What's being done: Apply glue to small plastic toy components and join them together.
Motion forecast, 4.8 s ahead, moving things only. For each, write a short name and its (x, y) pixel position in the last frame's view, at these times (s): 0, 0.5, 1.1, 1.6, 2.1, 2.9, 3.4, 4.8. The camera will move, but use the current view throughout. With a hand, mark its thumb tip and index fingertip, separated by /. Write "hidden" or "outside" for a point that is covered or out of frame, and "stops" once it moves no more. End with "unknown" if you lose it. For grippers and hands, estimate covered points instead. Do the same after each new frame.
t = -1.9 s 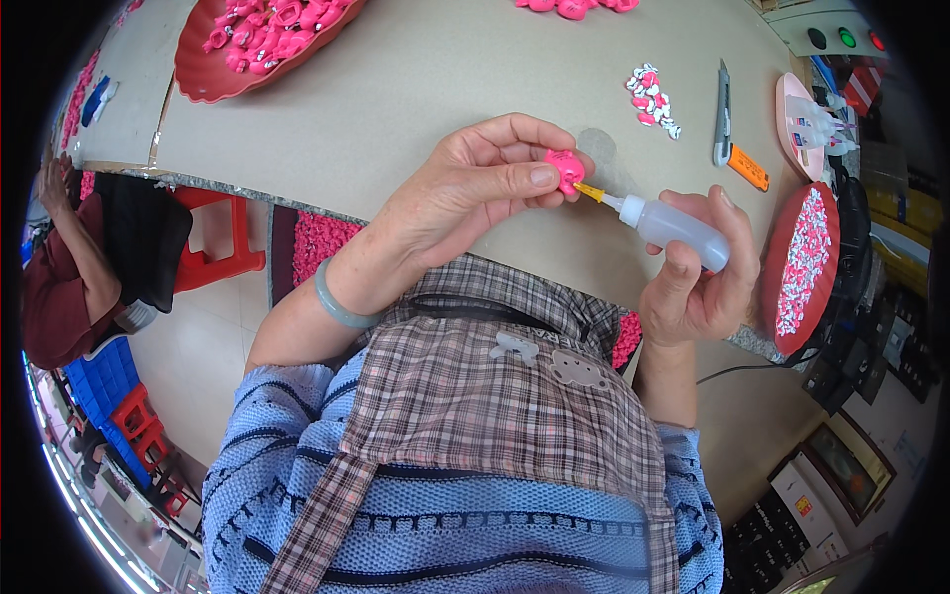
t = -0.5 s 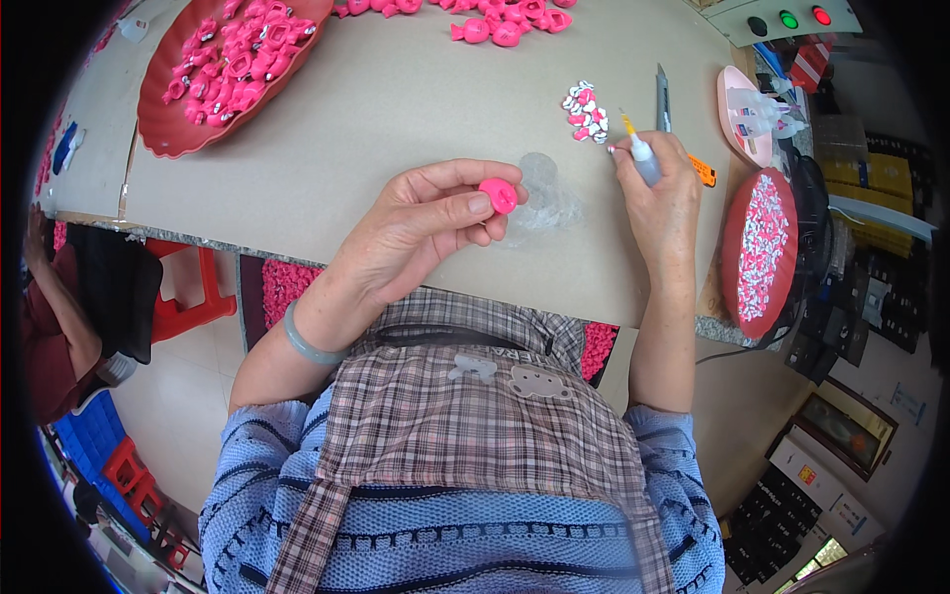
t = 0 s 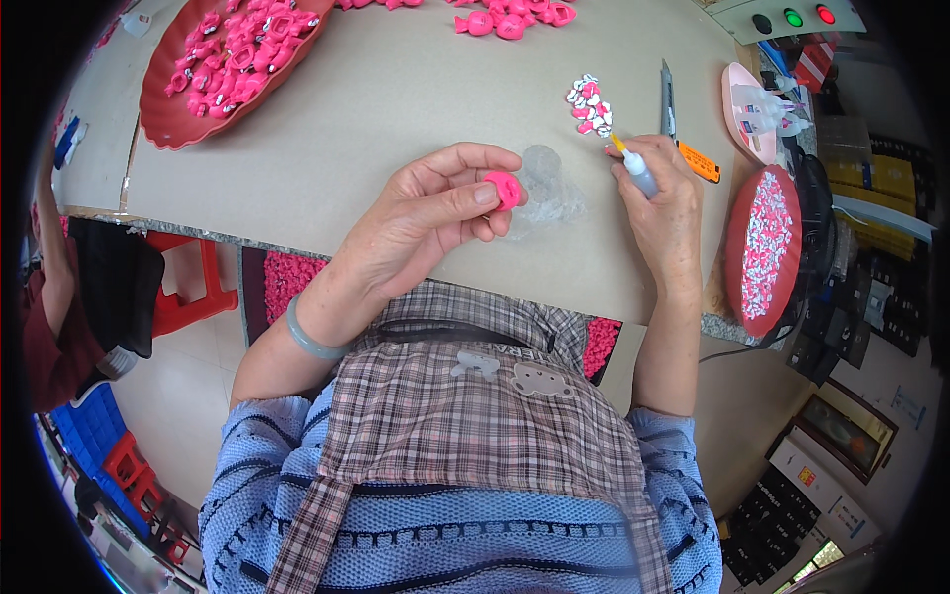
pink plastic toy head: (502, 190) (504, 193) (531, 204) (526, 200) (530, 205) (527, 215) (527, 215) (511, 196)
glue bottle with yellow nozzle: (638, 171) (634, 156) (640, 185) (607, 214) (607, 228) (593, 243) (593, 243) (610, 225)
small white toy eye piece: hidden hidden (589, 181) (550, 195) (550, 206) (544, 218) (544, 218) (506, 193)
left hand: (493, 186)/(517, 169) (494, 188)/(519, 171) (521, 200)/(541, 184) (514, 194)/(540, 182) (522, 200)/(540, 187) (529, 214)/(535, 198) (529, 215)/(533, 202) (493, 178)/(529, 165)
right hand: (625, 165)/(629, 150) (622, 154)/(628, 139) (596, 184)/(589, 163) (555, 207)/(553, 187) (556, 216)/(559, 187) (548, 233)/(542, 201) (540, 226)/(543, 203) (558, 214)/(565, 185)

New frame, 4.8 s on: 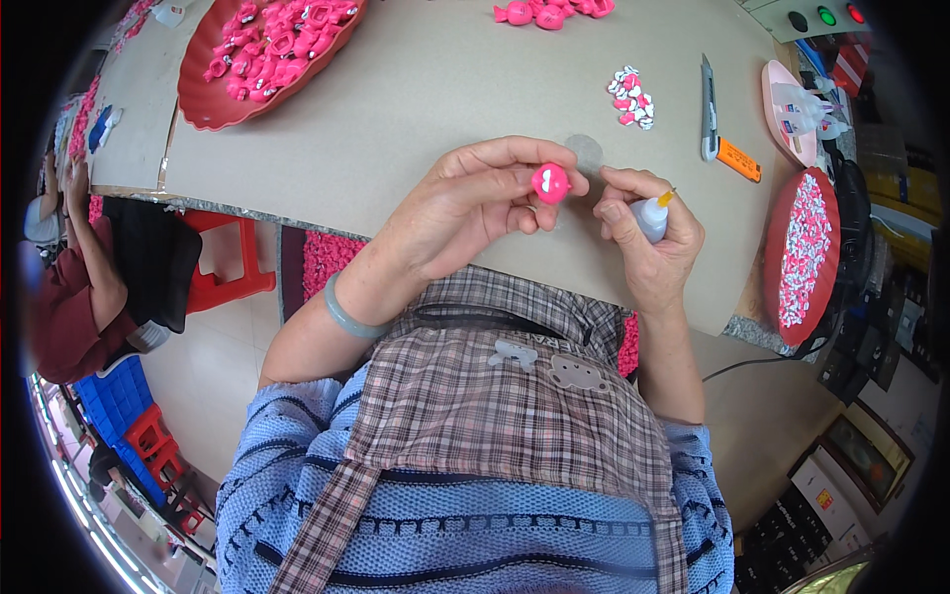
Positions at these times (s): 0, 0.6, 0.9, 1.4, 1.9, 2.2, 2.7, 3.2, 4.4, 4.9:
pink plastic toy head: (551, 183) (521, 186) (525, 188) (527, 187) (529, 188) (530, 189) (533, 188) (530, 190) (540, 175) (543, 172)
glue bottle with yellow nozzle: (650, 217) (633, 216) (629, 213) (628, 213) (628, 213) (628, 213) (627, 213) hidden (643, 214) (675, 210)
small white toy eye piece: (546, 180) hidden hidden hidden hidden hidden hidden (519, 187) hidden hidden
left hand: (534, 163)/(569, 153) (510, 148)/(544, 171) (516, 150)/(542, 175) (525, 151)/(545, 179) (529, 152)/(546, 182) (529, 153)/(547, 179) (524, 147)/(553, 174) (493, 124)/(545, 179) (541, 203)/(543, 154) (540, 197)/(548, 144)
right hand: (598, 204)/(606, 175) (581, 205)/(586, 182) stops

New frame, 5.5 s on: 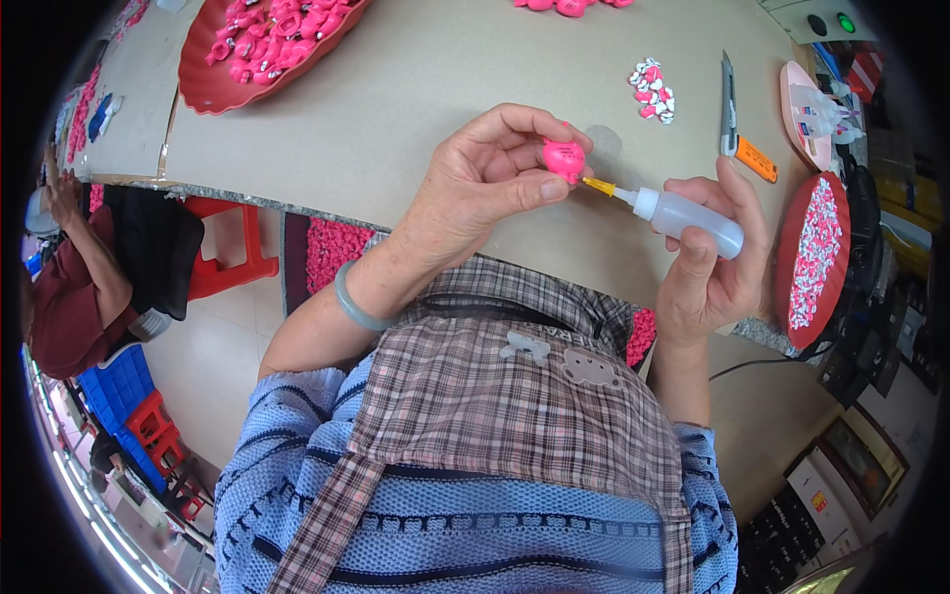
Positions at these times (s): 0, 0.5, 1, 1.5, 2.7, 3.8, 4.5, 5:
pink plastic toy head: (564, 160) (564, 158) (563, 158) (563, 158) (568, 162) (573, 178) (554, 188) (546, 196)
glue bottle with yellow nozzle: (684, 220) (678, 218) (679, 223) (673, 223) (661, 191) (627, 192) (610, 208) (587, 234)
left hand: (562, 187)/(566, 131) (560, 187)/(565, 132) (561, 186)/(566, 131) (561, 186)/(566, 132) (559, 177)/(584, 133) (566, 181)/(571, 128) (546, 183)/(563, 138) (528, 183)/(558, 131)
right hand: (688, 227)/(726, 158) (674, 224)/(715, 157) (655, 236)/(720, 167) (641, 236)/(712, 167) (616, 189)/(638, 143) (566, 203)/(583, 147) (542, 217)/(555, 169) (538, 213)/(554, 174)

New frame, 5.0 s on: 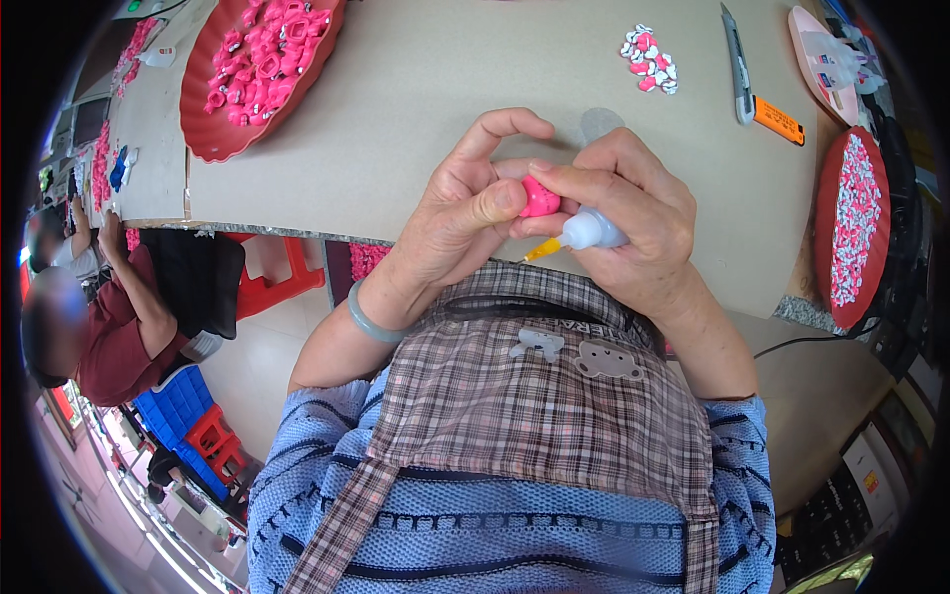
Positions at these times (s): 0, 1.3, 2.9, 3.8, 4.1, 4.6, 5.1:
pink plastic toy head: (539, 196) (544, 192) (562, 203) (547, 164) (548, 168) (553, 172) (554, 173)
glue bottle with yellow nozzle: (589, 230) (590, 228) (621, 231) (662, 175) (694, 174) (693, 200) (685, 208)
left hand: (511, 188)/(544, 123) (521, 183)/(547, 120) (531, 218)/(583, 149) (548, 192)/(554, 139) (552, 198)/(554, 144) (562, 205)/(565, 152) (567, 205)/(569, 150)
right hand: (537, 212)/(542, 172) (536, 210)/(547, 170) (565, 223)/(558, 172) (648, 188)/(662, 143) (684, 185)/(704, 139) (716, 210)/(725, 121) (678, 225)/(722, 138)

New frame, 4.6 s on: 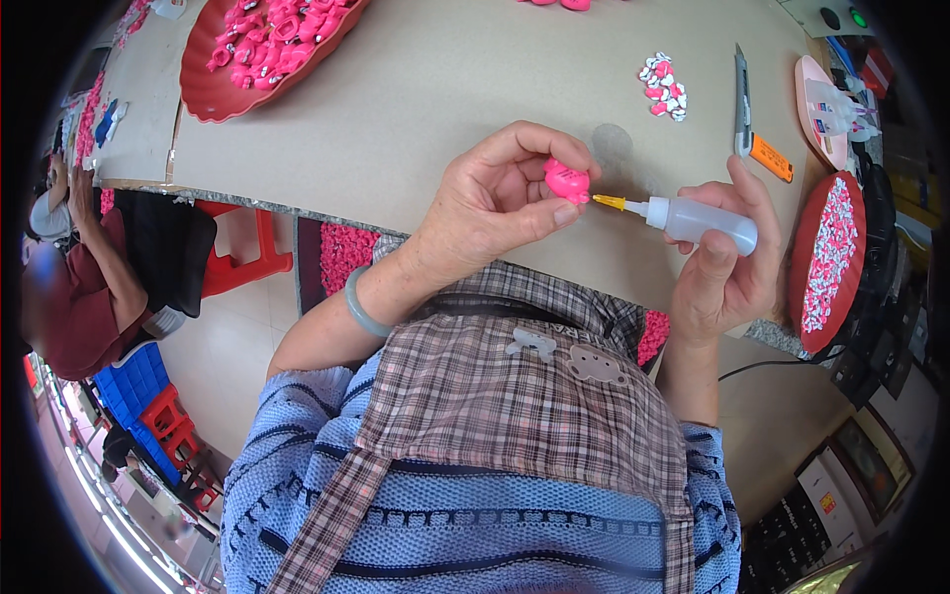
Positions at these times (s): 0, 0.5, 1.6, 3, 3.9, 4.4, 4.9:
glue bottle with yellow nozzle: (698, 223) (691, 230) (677, 183) (650, 224) stops
right hand: (721, 234)/(733, 156) (686, 244)/(730, 171) (639, 189)/(667, 153) (593, 205)/(603, 194) (594, 202)/(603, 195) unknown

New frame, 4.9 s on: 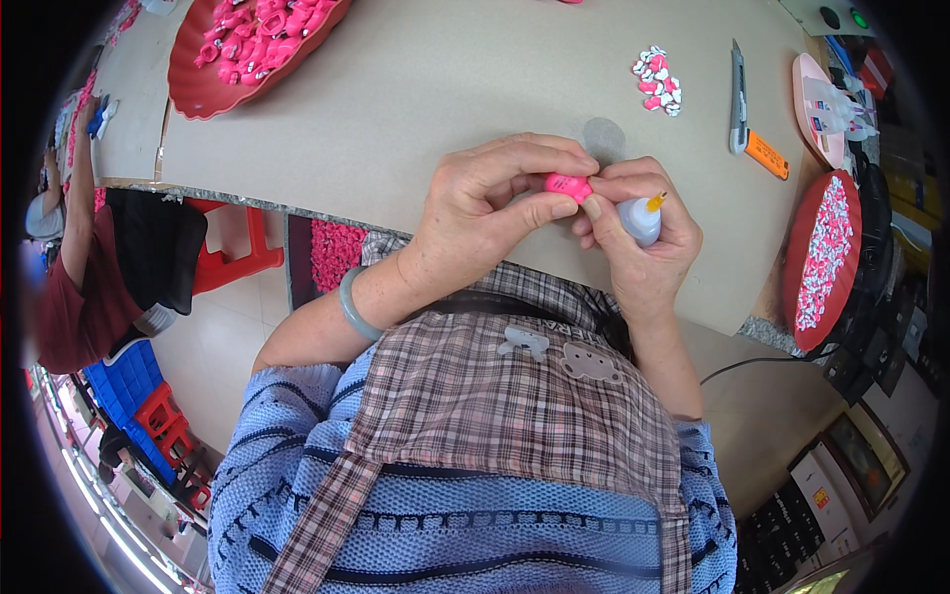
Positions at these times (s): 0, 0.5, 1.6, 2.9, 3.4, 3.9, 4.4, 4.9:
glue bottle with yellow nozzle: (641, 218) (643, 217) (684, 214) (785, 252) (737, 222) stops
orange lighter: (767, 154) (767, 154) (767, 154) (742, 204) (708, 214) stops
left hand: (566, 201)/(584, 167) (568, 210)/(588, 162) outside (734, 189)/(756, 199) (734, 238)/(690, 234) (728, 234)/(689, 234) (724, 233)/(695, 236) (725, 233)/(699, 238)
right hand: (586, 197)/(595, 190) (586, 197)/(596, 186) (647, 210)/(643, 187) (804, 264)/(793, 222) (780, 228)/(749, 184) stops

